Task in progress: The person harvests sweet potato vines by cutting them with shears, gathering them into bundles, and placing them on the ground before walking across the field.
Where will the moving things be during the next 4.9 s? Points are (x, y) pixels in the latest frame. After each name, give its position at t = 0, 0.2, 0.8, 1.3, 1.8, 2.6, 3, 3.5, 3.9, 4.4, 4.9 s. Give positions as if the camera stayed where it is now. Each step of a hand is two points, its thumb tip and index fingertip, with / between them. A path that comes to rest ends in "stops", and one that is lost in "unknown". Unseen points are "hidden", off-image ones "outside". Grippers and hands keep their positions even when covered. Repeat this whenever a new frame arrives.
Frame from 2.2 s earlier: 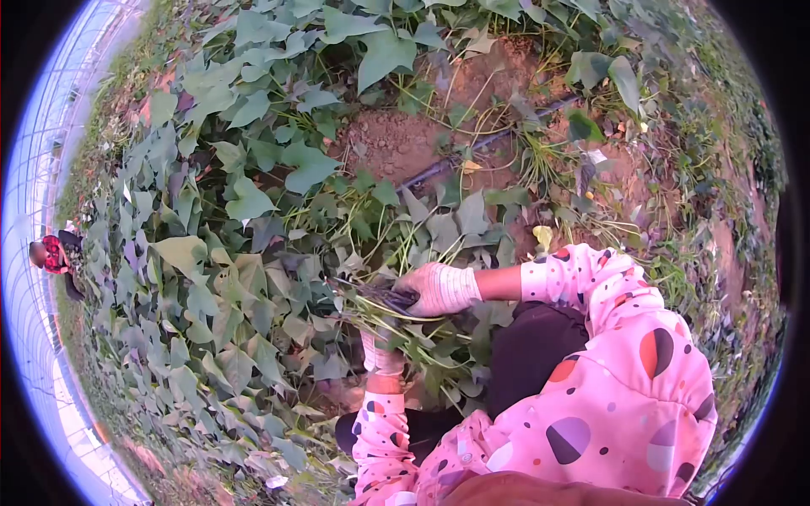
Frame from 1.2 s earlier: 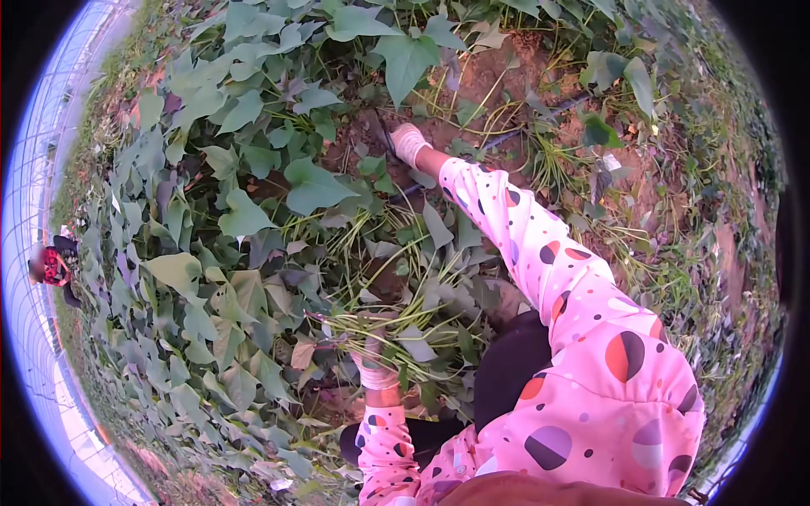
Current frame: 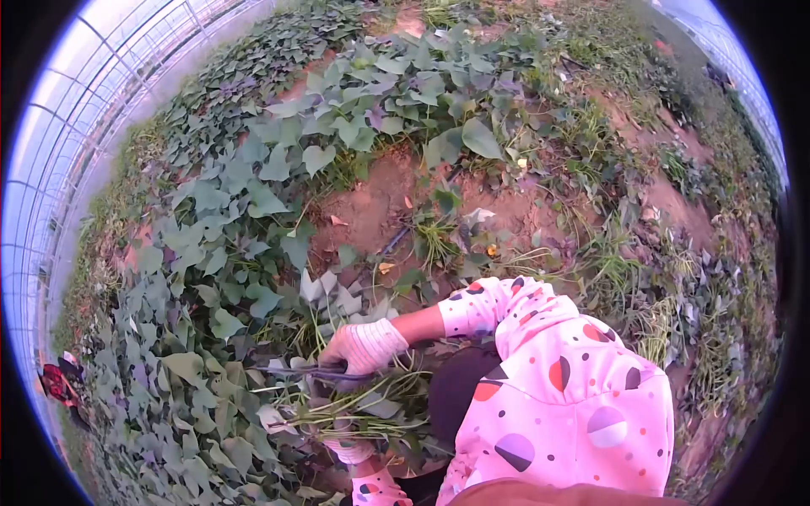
black shears: (304, 372) (294, 445) outside (303, 505) outside (308, 345) (347, 333) (330, 311) (316, 291) (320, 287) (300, 273)
bundle of sweet potato vines: (354, 411) (356, 454) outside hidden outside outside hidden hidden hidden hidden hidden
left hand: (333, 411)/(321, 398) (358, 449)/(321, 439) outside unknown
right hand: (342, 386)/(336, 373) (335, 451)/(324, 436) outside (339, 495)/outside outside (305, 355)/(326, 351) (356, 333)/(361, 323) (317, 298)/(327, 304) (306, 286)/(319, 304) (315, 282)/(326, 302) (293, 274)/(304, 284)

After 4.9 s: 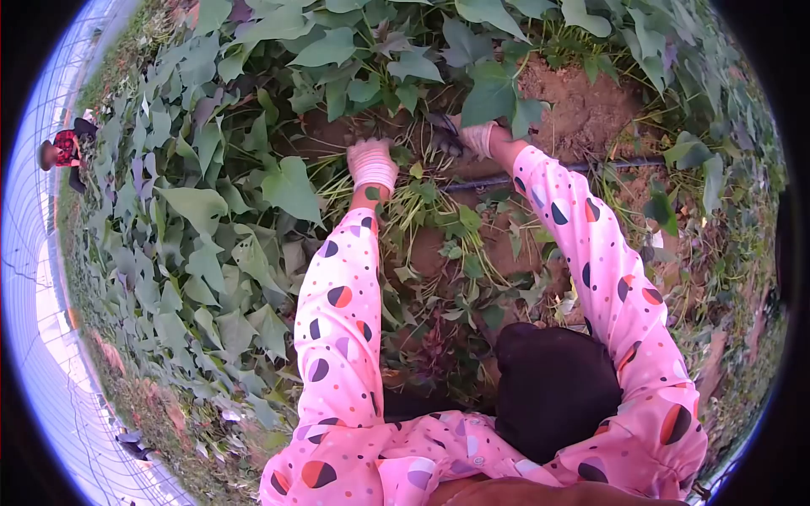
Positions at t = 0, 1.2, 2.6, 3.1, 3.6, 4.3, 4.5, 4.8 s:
black shears: (442, 126) (474, 147) (349, 192) (352, 200) (340, 194) (362, 216) (362, 217) (351, 214)
bundle of sweet potato vines: (386, 192) (273, 272) (308, 265) (280, 201) (311, 242) (326, 256) stops
left hand: (385, 159)/(386, 143) (228, 267)/(231, 264) (301, 257)/(301, 254) (299, 189)/(289, 182) (301, 219)/(295, 224) (336, 249)/(335, 254) (336, 243)/(328, 245) (337, 239)/(329, 245)
right hand: (431, 120)/(438, 144) (463, 137)/(466, 153) (337, 184)/(341, 217) (344, 189)/(343, 225) (329, 192)/(338, 217) (348, 211)/(366, 238) (347, 213)/(368, 240) (336, 212)/(358, 233)

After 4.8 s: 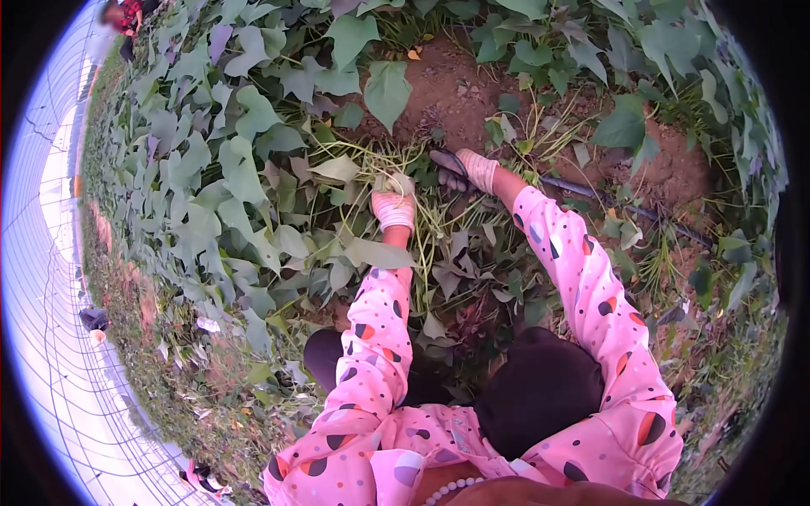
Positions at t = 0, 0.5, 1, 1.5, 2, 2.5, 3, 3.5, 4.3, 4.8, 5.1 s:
black shears: (445, 162) (451, 173) (438, 168) (432, 170) (448, 177) (437, 174) (482, 191) (603, 295) outside outside outside
bundle of sweet potato vines: (386, 196) (375, 215) (370, 215) (368, 224) (365, 193) (377, 178) (337, 196) (315, 375) outside outside outside
left hand: (411, 182)/(397, 184) (357, 206)/(368, 191) (395, 210)/(380, 206) (391, 210)/(386, 202) (370, 183)/(361, 178) (387, 163)/(377, 150) (343, 185)/(341, 183) (301, 405)/(286, 374) outside unknown
right hand: (433, 153)/(443, 184) (436, 165)/(449, 197) (426, 159)/(430, 189) (419, 165)/(430, 187) (434, 166)/(440, 203) (424, 162)/(432, 189) (474, 180)/(471, 204) (596, 289)/(582, 297) outside outside outside

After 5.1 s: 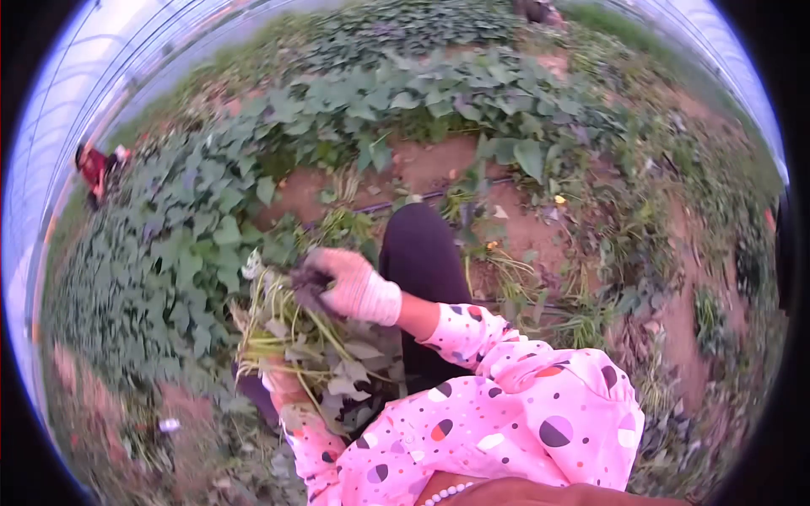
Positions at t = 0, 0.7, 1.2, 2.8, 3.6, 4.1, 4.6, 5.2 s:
black shears: (310, 285) (283, 165) (297, 139) (323, 135) (289, 211) (305, 188) (302, 174) (296, 185)
bundle of sweet potato vines: (304, 335) (331, 262) (351, 239) (298, 240) (283, 245) (290, 254) (294, 252) (304, 259)
right hand: (305, 294)/(306, 278) (285, 185)/(297, 174) (293, 152)/(304, 146) (305, 157)/(315, 152) (289, 232)/(262, 216) (295, 216)/(278, 203) (298, 209)/(292, 200) (293, 215)/(287, 203)

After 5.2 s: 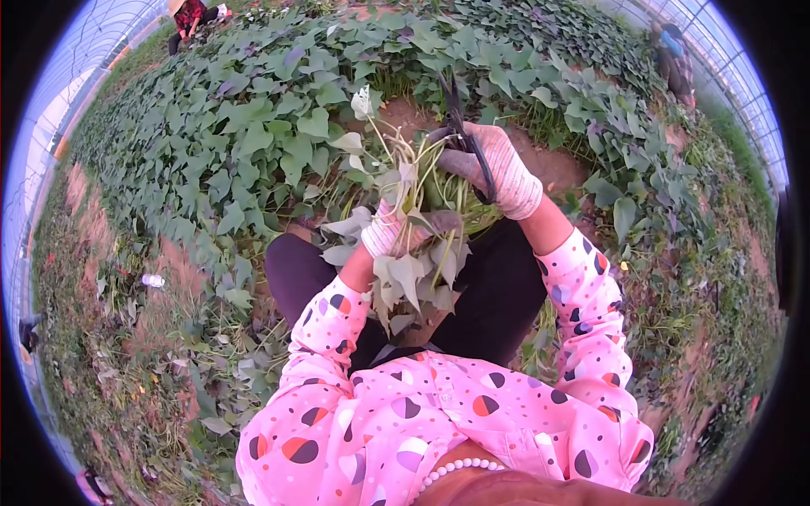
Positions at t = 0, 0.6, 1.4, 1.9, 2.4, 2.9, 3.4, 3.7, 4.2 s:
black shears: (458, 130) (405, 125) (620, 197) (672, 310) (587, 317) (531, 301) (555, 258) (549, 251) (544, 254)
bundle of sweet potato vines: (420, 209) (378, 228) (584, 197) (651, 352) (568, 355) (551, 285) stops
left hand: (444, 208)/(445, 187) (402, 185)/(397, 154) (543, 218)/(561, 183) (379, 177)/(381, 166) (329, 223)/(334, 214) (392, 241)/(396, 234) (370, 263)/(373, 261) (360, 272)/(368, 268) (364, 273)/(370, 268)
right hand: (440, 160)/(435, 142) (422, 174)/(431, 155) (621, 183)/(613, 180) (667, 315)/(677, 308) (578, 322)/(592, 321) (525, 292)/(534, 298) (551, 252)/(558, 253) (542, 250)/(547, 248) (538, 248)/(541, 246)

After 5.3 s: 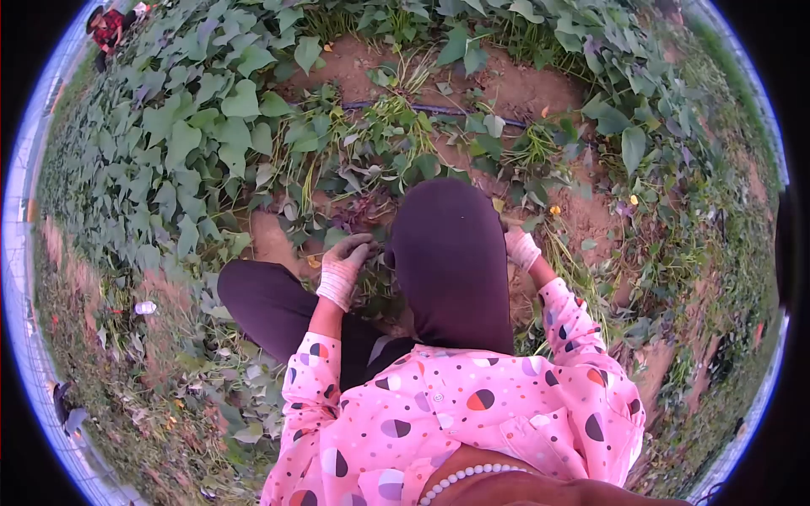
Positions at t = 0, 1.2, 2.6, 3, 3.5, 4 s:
black shears: hidden (346, 100) (353, 118) (349, 128) (339, 108) (304, 103)
small bunch of vine stems: hidden (345, 145) (267, 135) (209, 177) (190, 170) (279, 135)
left hand: (365, 245)/(369, 237) (345, 144)/(344, 142) (275, 144)/(279, 145) (201, 150)/(196, 151) (195, 171)/(191, 167) (300, 114)/(291, 128)
right hand: (486, 235)/(490, 222) (348, 104)/(357, 100) (350, 131)/(350, 127) (345, 130)/(349, 126) (334, 114)/(343, 107) (300, 107)/(324, 111)

